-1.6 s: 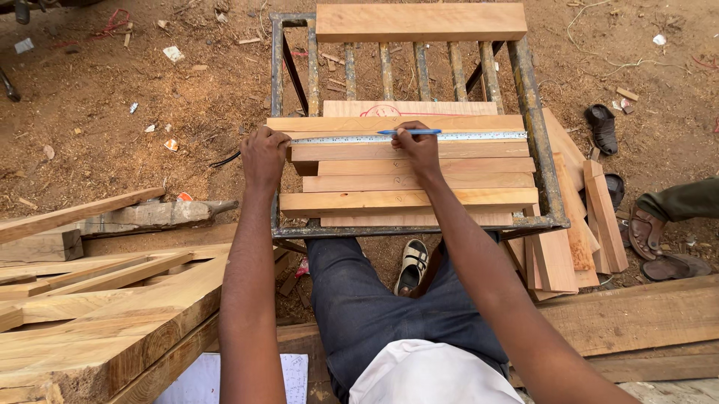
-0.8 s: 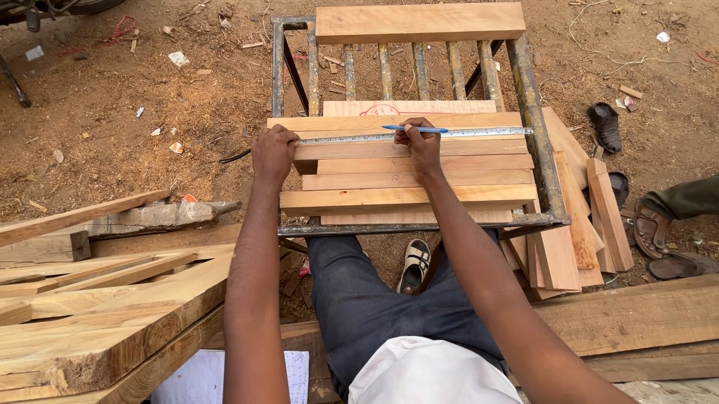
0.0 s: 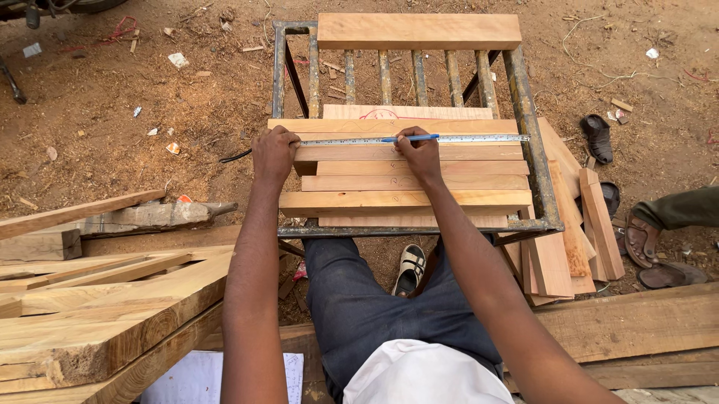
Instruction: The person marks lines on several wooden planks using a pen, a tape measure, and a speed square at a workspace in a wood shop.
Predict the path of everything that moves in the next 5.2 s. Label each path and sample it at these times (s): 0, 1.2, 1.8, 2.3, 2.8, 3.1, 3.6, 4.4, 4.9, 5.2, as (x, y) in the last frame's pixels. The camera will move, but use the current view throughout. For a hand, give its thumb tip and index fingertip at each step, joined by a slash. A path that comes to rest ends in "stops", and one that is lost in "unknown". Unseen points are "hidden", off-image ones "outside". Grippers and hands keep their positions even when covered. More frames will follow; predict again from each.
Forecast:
blue pen: (411, 138) (429, 136) (431, 140) (428, 138) (425, 138) (461, 150) (487, 216) (520, 143) stops
blue tape measure: (376, 140) (382, 140) (382, 142) (381, 141) (381, 141) (380, 142) (375, 149) (365, 151) stops
left hand: (299, 144)/(297, 142) (299, 145)/(298, 141) (298, 147)/(297, 143) (299, 146)/(298, 142) (300, 146)/(298, 142) (297, 147)/(295, 144) (288, 151)/(287, 148) (286, 151)/(283, 152) stops
right hand: (400, 135)/(399, 136) (419, 132)/(416, 135) (419, 140)/(419, 142) (416, 138)/(415, 140) (413, 138)/(413, 141) (452, 144)/(448, 146) (480, 209)/(474, 208) (505, 142)/(505, 143) stops

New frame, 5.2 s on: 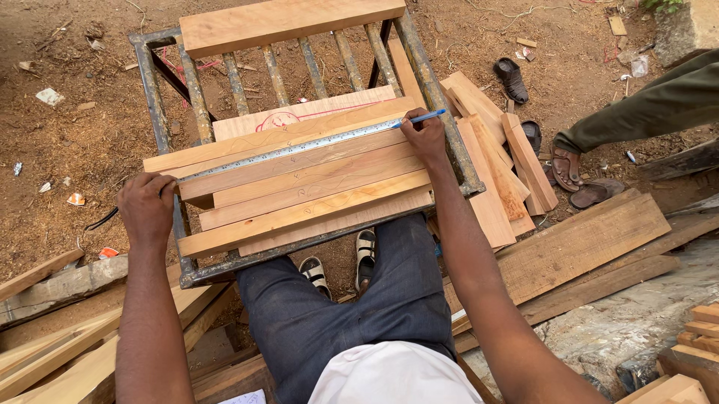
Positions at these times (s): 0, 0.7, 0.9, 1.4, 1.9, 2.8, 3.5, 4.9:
blue pen: (419, 119) (427, 118) (425, 117) (447, 111) (436, 122) (375, 212) (339, 283) (372, 292)
blue tape measure: (279, 153) (281, 153) (281, 153) (283, 149) (289, 148) outside stops
metal speed square: hidden hidden hidden hidden hidden outside outside (288, 304)
left hand: (173, 183)/(170, 184) (171, 184)/(170, 185) (171, 184)/(169, 185) (173, 185)/(170, 184) (169, 185)/(165, 180) (261, 297)/(238, 303) (222, 390)/(209, 396) (232, 370)/(236, 355)
right hand: (404, 120)/(406, 121) (412, 118)/(412, 119) (410, 118)/(412, 120) (430, 107)/(428, 108) (425, 118)/(425, 115) (357, 212)/(359, 204) (321, 281)/(322, 279) (347, 327)/(331, 291)

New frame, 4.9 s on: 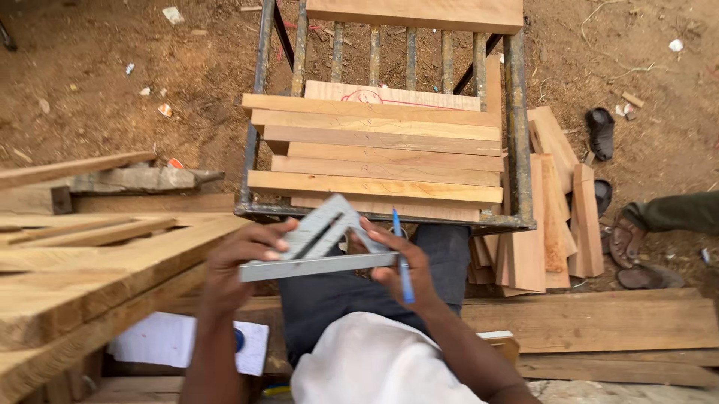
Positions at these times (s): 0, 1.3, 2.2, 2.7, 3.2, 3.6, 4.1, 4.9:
blue pen: (401, 257) (334, 192) (337, 190) (362, 149) (349, 111) (342, 120) (350, 167) (335, 193)
metal speed square: (326, 241) (293, 148) stops
left hand: (271, 269)/(278, 259) (287, 189)/(298, 178) (287, 185)/(297, 175) (284, 182)/(304, 168) (288, 184)/(308, 167) stops
right hand: (369, 278)/(367, 244) (319, 192)/(320, 181) (318, 189)/(321, 180) (351, 140)/(344, 132) (337, 107)/(338, 105) (330, 118)/(333, 116) (337, 161)/(336, 165) (324, 185)/(327, 179)

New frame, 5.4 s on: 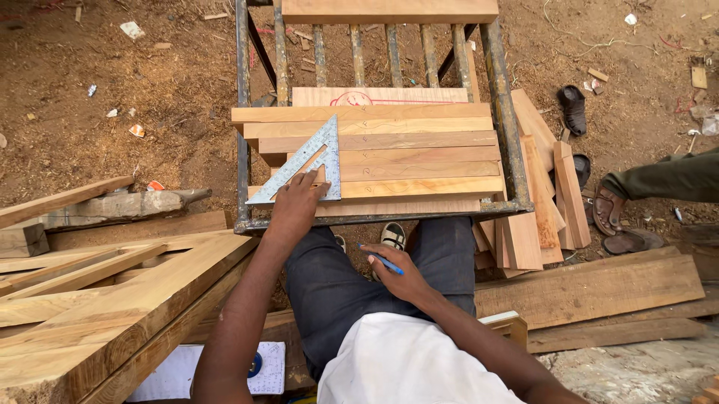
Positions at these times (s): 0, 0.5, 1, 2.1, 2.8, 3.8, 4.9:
blue pen: (384, 261) (398, 247) (398, 246) (399, 249) (400, 246) (439, 101) (425, 90)
metal speed square: (312, 165) (310, 165) (309, 166) (311, 166) (312, 167) (293, 176) (293, 176)
left hand: (306, 201)/(326, 182) (308, 203)/(327, 183) (315, 203)/(328, 183) (320, 207)/(329, 186) (329, 208)/(330, 185) (334, 103)/(325, 102) (331, 99)/(326, 104)
right hand: (371, 259)/(363, 246) (385, 241)/(382, 235) (384, 242)/(383, 236) (383, 245)/(380, 244) (384, 244)/(381, 243) (419, 105)/(419, 105) (404, 96)/(406, 98)

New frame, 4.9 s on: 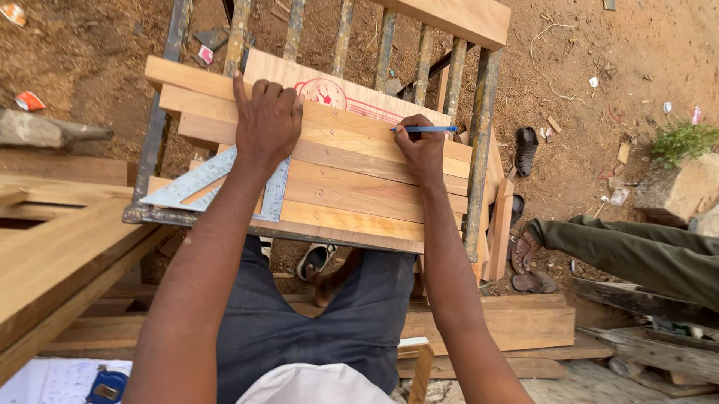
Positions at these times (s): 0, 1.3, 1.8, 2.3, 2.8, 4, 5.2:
blue pen: (426, 129) (428, 127) (426, 143) (423, 148) (422, 147) (425, 163) (430, 177)
right hand: (397, 126)/(399, 129) (400, 126)/(402, 127) (399, 141)/(400, 142) (396, 147)/(397, 146) (394, 147)/(396, 146) (396, 160)/(397, 160) (402, 170)/(403, 170)

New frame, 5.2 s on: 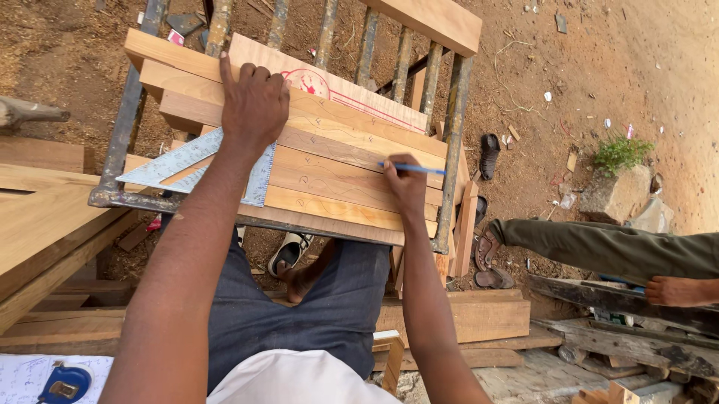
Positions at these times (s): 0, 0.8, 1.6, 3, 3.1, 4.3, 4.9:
blue pen: (412, 168) (402, 181) (404, 195) (402, 192) (403, 193) (413, 218) (410, 219)
right hand: (386, 161)/(386, 161) (378, 175)/(380, 173) (378, 191)/(380, 188) (376, 188)/(378, 186) (376, 188)/(378, 186) (387, 209)/(388, 207) (385, 214)/(388, 213)

